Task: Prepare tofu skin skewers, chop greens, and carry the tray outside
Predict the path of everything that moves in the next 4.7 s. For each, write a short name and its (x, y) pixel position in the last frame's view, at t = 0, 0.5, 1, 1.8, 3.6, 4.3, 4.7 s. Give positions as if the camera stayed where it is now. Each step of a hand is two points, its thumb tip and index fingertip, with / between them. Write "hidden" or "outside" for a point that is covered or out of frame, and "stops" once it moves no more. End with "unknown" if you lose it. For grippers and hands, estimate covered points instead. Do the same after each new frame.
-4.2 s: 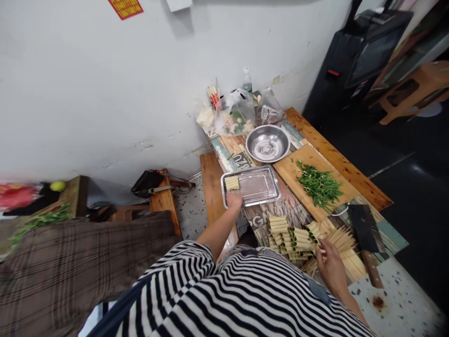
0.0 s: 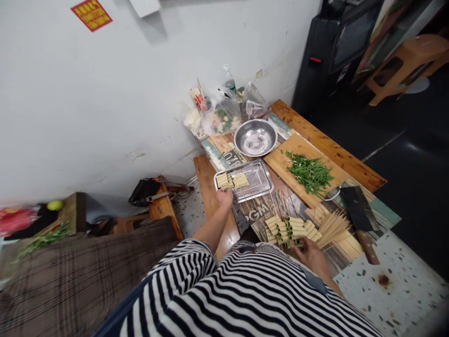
bunch of tofu skin skewers: (311, 231) (311, 231) (311, 231) hidden (254, 174) stops
left hand: (229, 189)/(227, 191) (260, 199)/(262, 188) (290, 208)/(290, 210) unknown
right hand: (294, 244)/(299, 239) (293, 244)/(297, 243) (295, 248)/(298, 246) (307, 248)/(308, 243) (306, 233)/(301, 228) (305, 224)/(306, 218) (341, 248)/(336, 246)

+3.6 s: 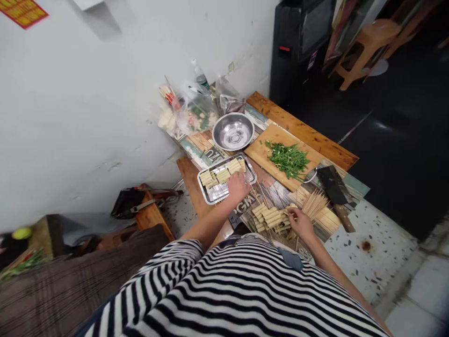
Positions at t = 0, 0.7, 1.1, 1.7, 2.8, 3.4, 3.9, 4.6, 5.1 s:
bunch of tofu skin skewers: hidden hidden (304, 195) hidden (222, 172) (222, 172) (222, 172) (222, 172) hidden
bunch of tofu skin skewers: hidden hidden hidden (272, 216) (275, 216) (209, 177) stops
bunch of tofu skin skewers: hidden hidden hidden hidden hidden hidden (270, 216) (270, 216) (225, 170)
left hand: (249, 181)/(244, 170) (278, 202)/(283, 200) (274, 187)/(280, 185) unknown
right hand: (290, 215)/(286, 211) (290, 207)/(290, 201) (322, 223)/(319, 222) (295, 218)/(293, 215) (296, 212)/(292, 210) (291, 215)/(288, 214) (286, 216)/(282, 215) (295, 222)/(291, 219) (295, 219)/(292, 217)

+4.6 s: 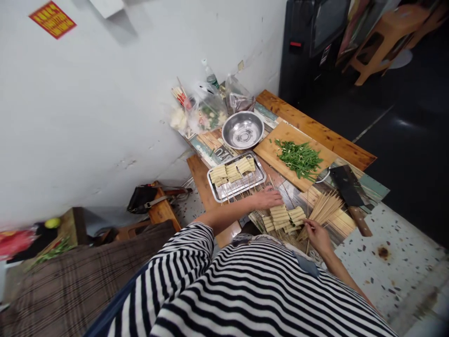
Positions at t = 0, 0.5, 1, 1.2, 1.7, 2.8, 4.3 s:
bunch of tofu skin skewers: (279, 216) (234, 169) stops
bunch of tofu skin skewers: (297, 215) (297, 215) (297, 215) (297, 215) (297, 215) hidden (245, 165)
left hand: (277, 203)/(281, 205) (242, 177)/(238, 179) (242, 178)/(237, 180) (251, 184)/(249, 181) (283, 201)/(291, 200) unknown
right hand: (306, 224)/(302, 221) (305, 221)/(302, 219) (304, 222)/(300, 219) (305, 222)/(300, 219) (304, 228)/(299, 226) (305, 231)/(300, 228) (294, 218)/(290, 215)

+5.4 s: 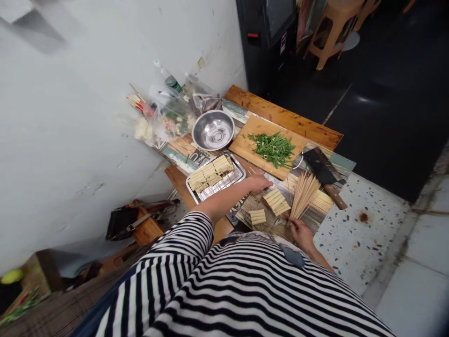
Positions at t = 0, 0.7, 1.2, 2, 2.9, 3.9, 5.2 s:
bunch of tofu skin skewers: (276, 201) (203, 165) (204, 168) (204, 173) (204, 173) (204, 173) (213, 173)
tofu skin skewer: (257, 217) (257, 217) (257, 217) (261, 214) (220, 162) (222, 163) (230, 164)
left hand: (261, 190)/(267, 189) (212, 183)/(211, 181) unknown
right hand: (291, 223)/(287, 220) (278, 212)/(274, 209) (271, 212)/(266, 209) (262, 202)/(261, 204) (227, 174)/(229, 168) (225, 200)/(225, 196) (241, 163)/(242, 163)

